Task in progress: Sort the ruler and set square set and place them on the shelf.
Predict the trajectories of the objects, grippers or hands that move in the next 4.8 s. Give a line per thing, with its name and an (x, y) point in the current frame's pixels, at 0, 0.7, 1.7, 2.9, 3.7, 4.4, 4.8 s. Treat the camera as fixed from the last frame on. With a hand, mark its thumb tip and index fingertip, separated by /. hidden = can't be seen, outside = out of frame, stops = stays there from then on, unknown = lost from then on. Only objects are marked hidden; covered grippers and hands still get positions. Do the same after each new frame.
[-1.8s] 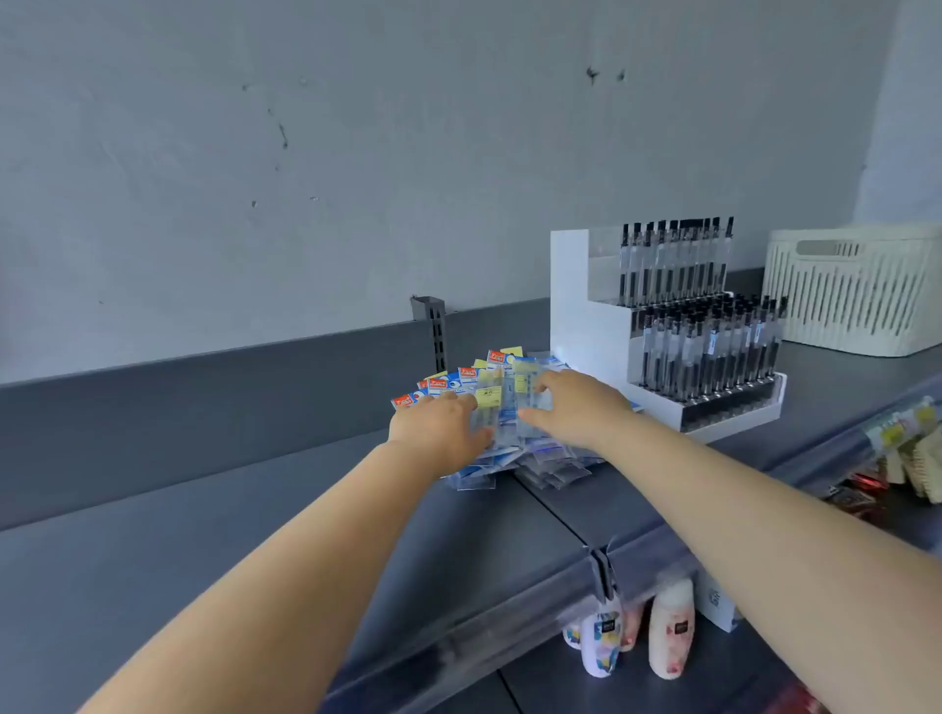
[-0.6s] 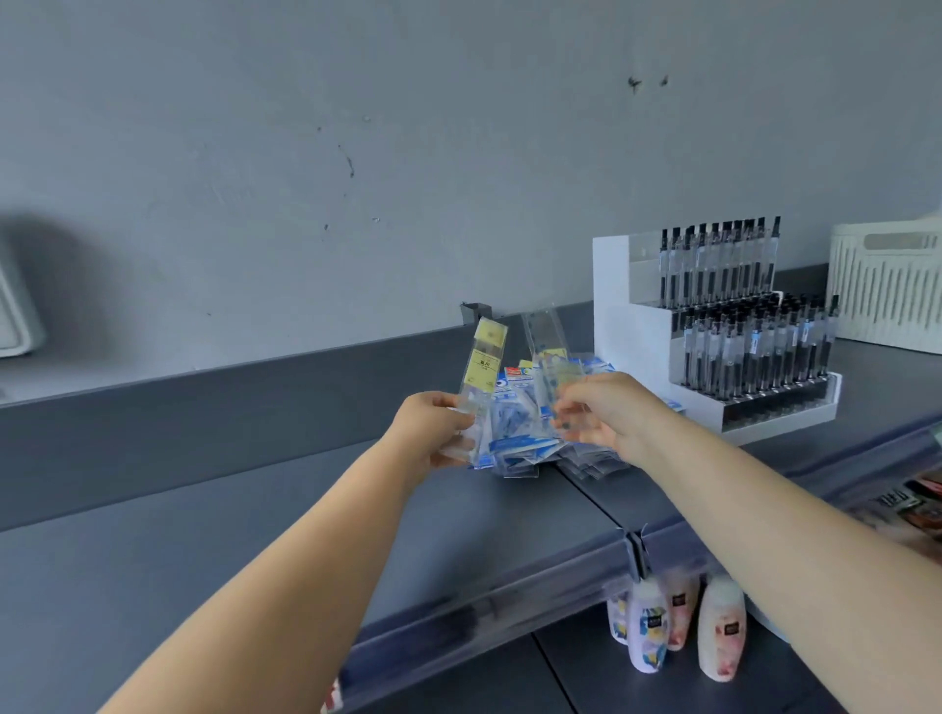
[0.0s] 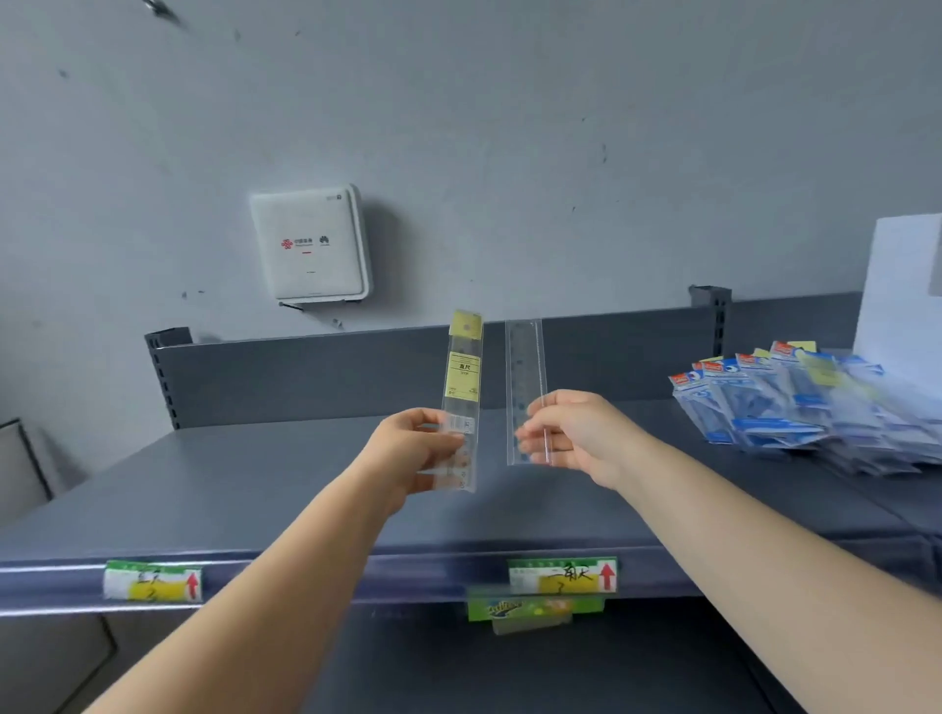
ruler with yellow label: (461, 400) (207, 427) (212, 489) stops
clear ruler in plastic sleeve: (527, 392) (234, 423) hidden hidden hidden hidden hidden
blue set square pack: hidden hidden hidden (769, 389) (651, 384) (537, 454) (537, 454)
ruler with yellow label: hidden hidden hidden (846, 375) (780, 373) (383, 428) (218, 433)
left hand: (461, 438)/(456, 429) (182, 464)/(180, 455) (499, 427)/(501, 396) (798, 392)/(759, 397) (633, 403)/(639, 399) (300, 456)/(307, 442) (173, 456)/(181, 440)
right hand: (526, 432)/(525, 417) (228, 462)/(231, 452) (583, 419)/(586, 403) (855, 410)/(889, 399) (775, 411)/(769, 403) (384, 462)/(378, 448) (222, 464)/(219, 451)

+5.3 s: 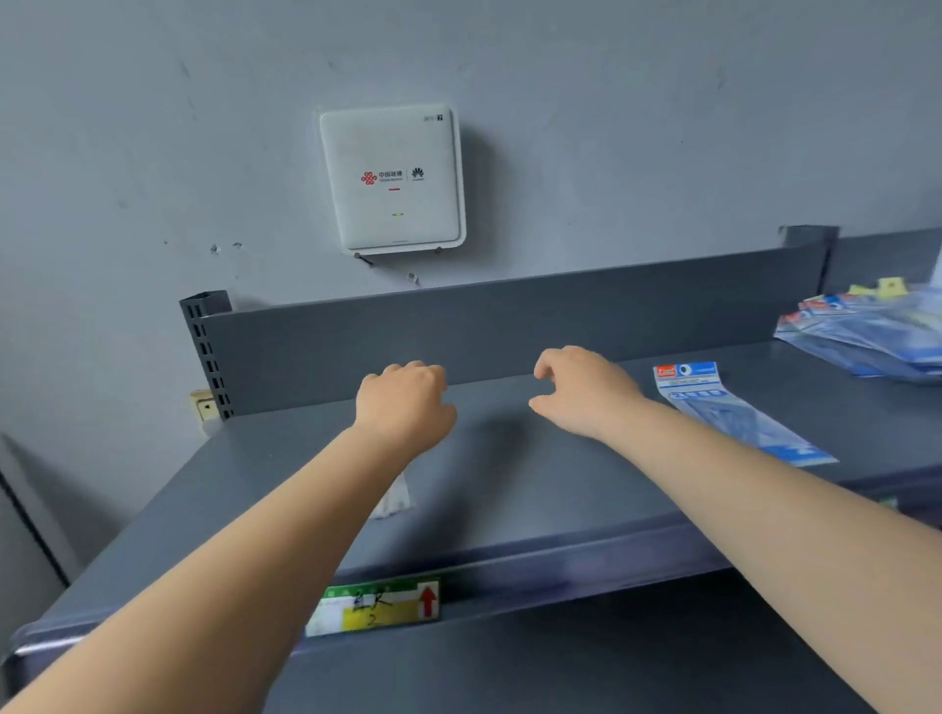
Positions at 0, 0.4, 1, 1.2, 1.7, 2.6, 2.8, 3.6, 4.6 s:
ruler with yellow label: (390, 428) (371, 450) (371, 450) (371, 450) (371, 450) (371, 450) (371, 450) (371, 450) hidden
purple-tinted clear ruler: hidden hidden hidden hidden hidden outside (940, 329) (802, 301) (469, 394)
clear ruler in plastic sleeve: hidden hidden hidden hidden hidden outside outside (861, 293) (546, 375)
left hand: (446, 395)/(440, 378) (738, 373)/(723, 357) outside/(934, 327) outside outside outside/(933, 324) (928, 343)/(906, 336) (782, 332)/(783, 315) (473, 432)/(467, 416)
right hand: (538, 392)/(536, 373) (841, 380)/(829, 358) outside outside outside outside outside (846, 331)/(863, 310) (542, 441)/(547, 414)

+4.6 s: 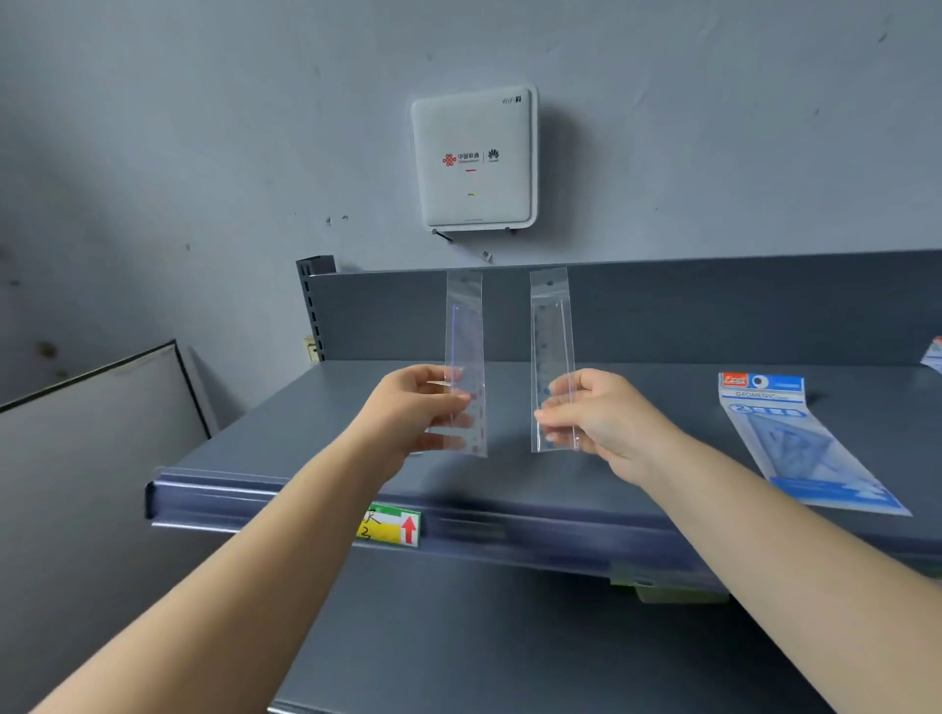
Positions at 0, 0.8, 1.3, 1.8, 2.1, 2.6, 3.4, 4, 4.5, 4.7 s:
purple-tinted clear ruler: (467, 364) (386, 409) (386, 409) hidden hidden hidden hidden hidden hidden hidden
clear ruler in plastic sleeve: (553, 359) (420, 405) (420, 405) hidden hidden hidden hidden hidden hidden hidden
ruler with yellow label: hidden hidden hidden outside outside outside outside (746, 376) (435, 363) (385, 367)
ruler with yellow label: hidden hidden hidden hidden outside outside outside (932, 342) (544, 340) (475, 351)
left hand: (470, 400)/(468, 385) (393, 378)/(396, 369) (623, 383)/(623, 356) outside outside outside outside (763, 460)/(761, 419) (436, 416)/(441, 390) (384, 409)/(389, 381)
right hand: (536, 420)/(544, 396) (459, 377)/(482, 361) (719, 382)/(724, 369) outside outside outside outside (927, 474)/(927, 414) (534, 431)/(534, 389) (465, 426)/(475, 377)

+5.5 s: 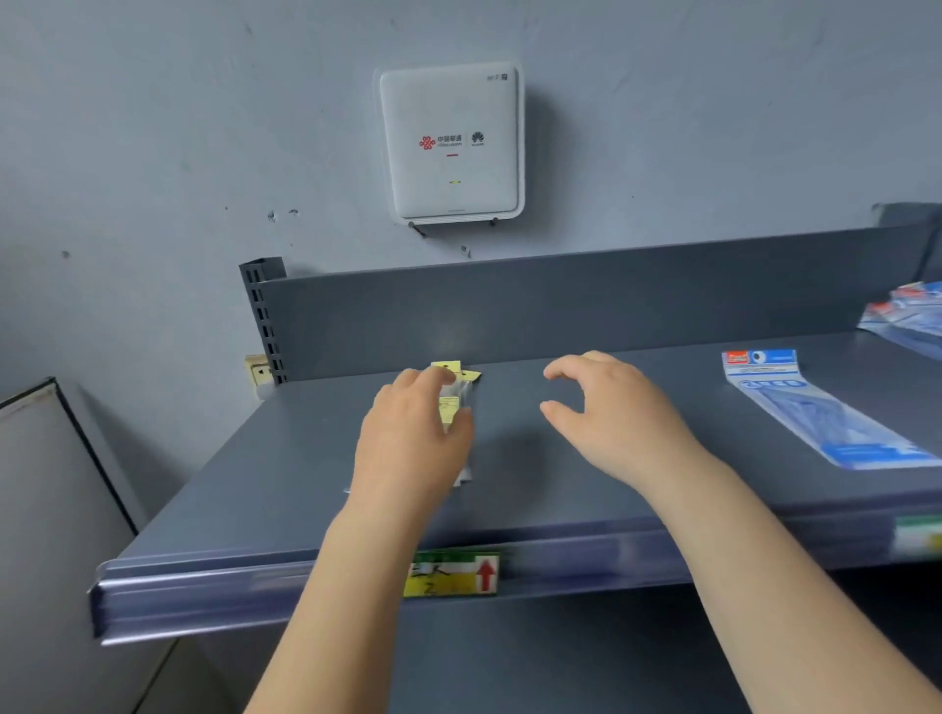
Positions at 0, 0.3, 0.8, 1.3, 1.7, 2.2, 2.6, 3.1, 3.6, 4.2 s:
blue set square pack: hidden hidden outside outside outside outside outside outside (876, 285) (845, 406)
blue set square pack: hidden hidden outside outside outside outside outside outside outside (909, 305)
left hand: (456, 395)/(449, 361) (661, 398)/(639, 364) outside outside outside outside outside outside (868, 340)/(870, 325) (804, 385)/(773, 358)
right hand: (543, 388)/(540, 358) (751, 387)/(736, 358) outside outside outside outside outside outside outside (933, 344)/(934, 322)

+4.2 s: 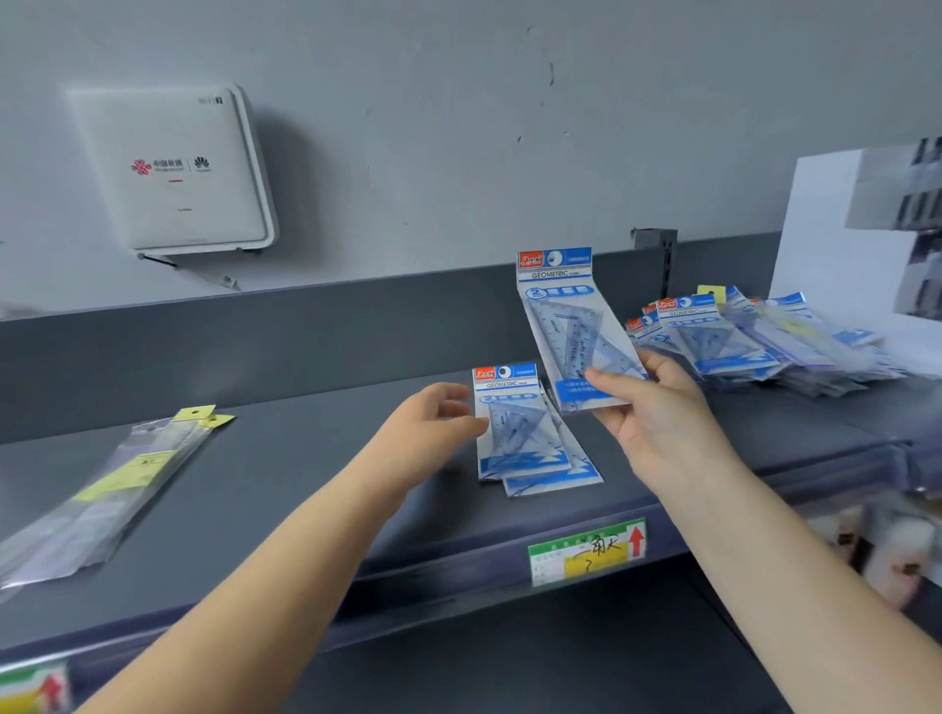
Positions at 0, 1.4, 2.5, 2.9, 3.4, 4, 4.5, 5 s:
blue set square pack: (575, 330) (568, 420) (568, 420) hidden hidden hidden hidden hidden
blue set square pack: (709, 336) (703, 342) (531, 315) (481, 411) stops
ruler with yellow label: hidden (822, 334) (633, 289) (467, 327) (246, 413) (70, 505) (70, 505) hidden
left hand: (482, 415)/(473, 387) (728, 370)/(678, 353) (556, 376)/(543, 372) (402, 422)/(380, 397) (107, 499)/(94, 467) (9, 488)/(15, 454) (368, 426)/(361, 392) (716, 421)/(685, 377)
right hand: (580, 368)/(600, 345) (829, 364)/(844, 337) (637, 353)/(651, 333) (467, 400)/(473, 372) (231, 481)/(243, 431) (80, 484)/(123, 431) (440, 422)/(443, 383) (779, 424)/(778, 369)

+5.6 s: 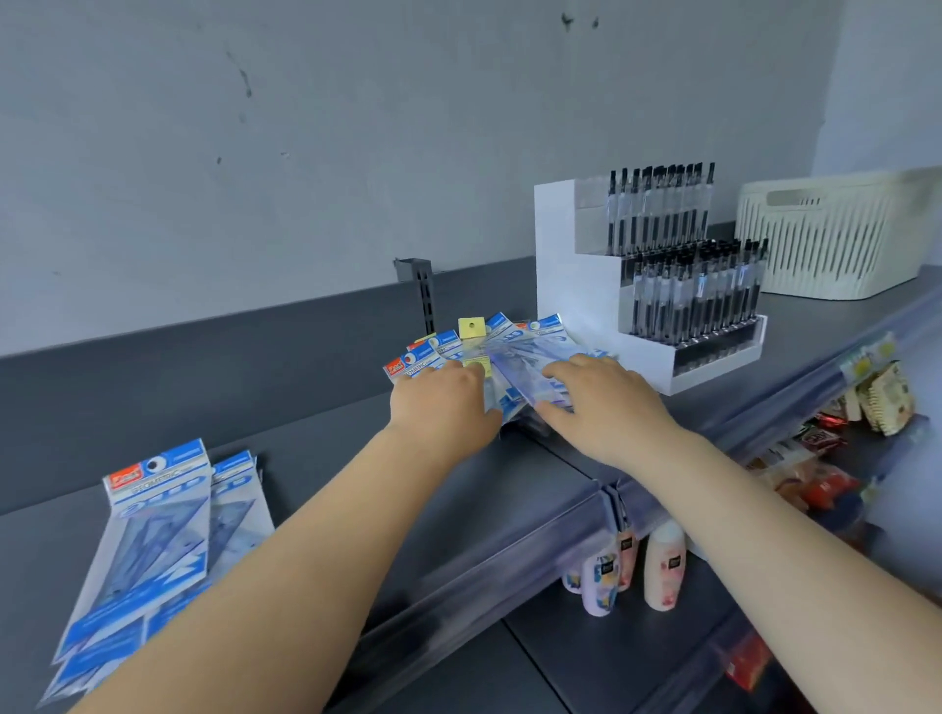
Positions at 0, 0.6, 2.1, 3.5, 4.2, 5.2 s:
ruler with yellow label: (477, 368) (474, 376) hidden outside outside hidden
purple-tinted clear ruler: (537, 362) (546, 349) outside outside hidden hidden
left hand: (494, 398)/(474, 374) (491, 421)/(454, 399) unknown
right hand: (535, 394)/(542, 365) (553, 392)/(569, 379) outside outside (33, 672)/(72, 539) (552, 364)/(555, 331)

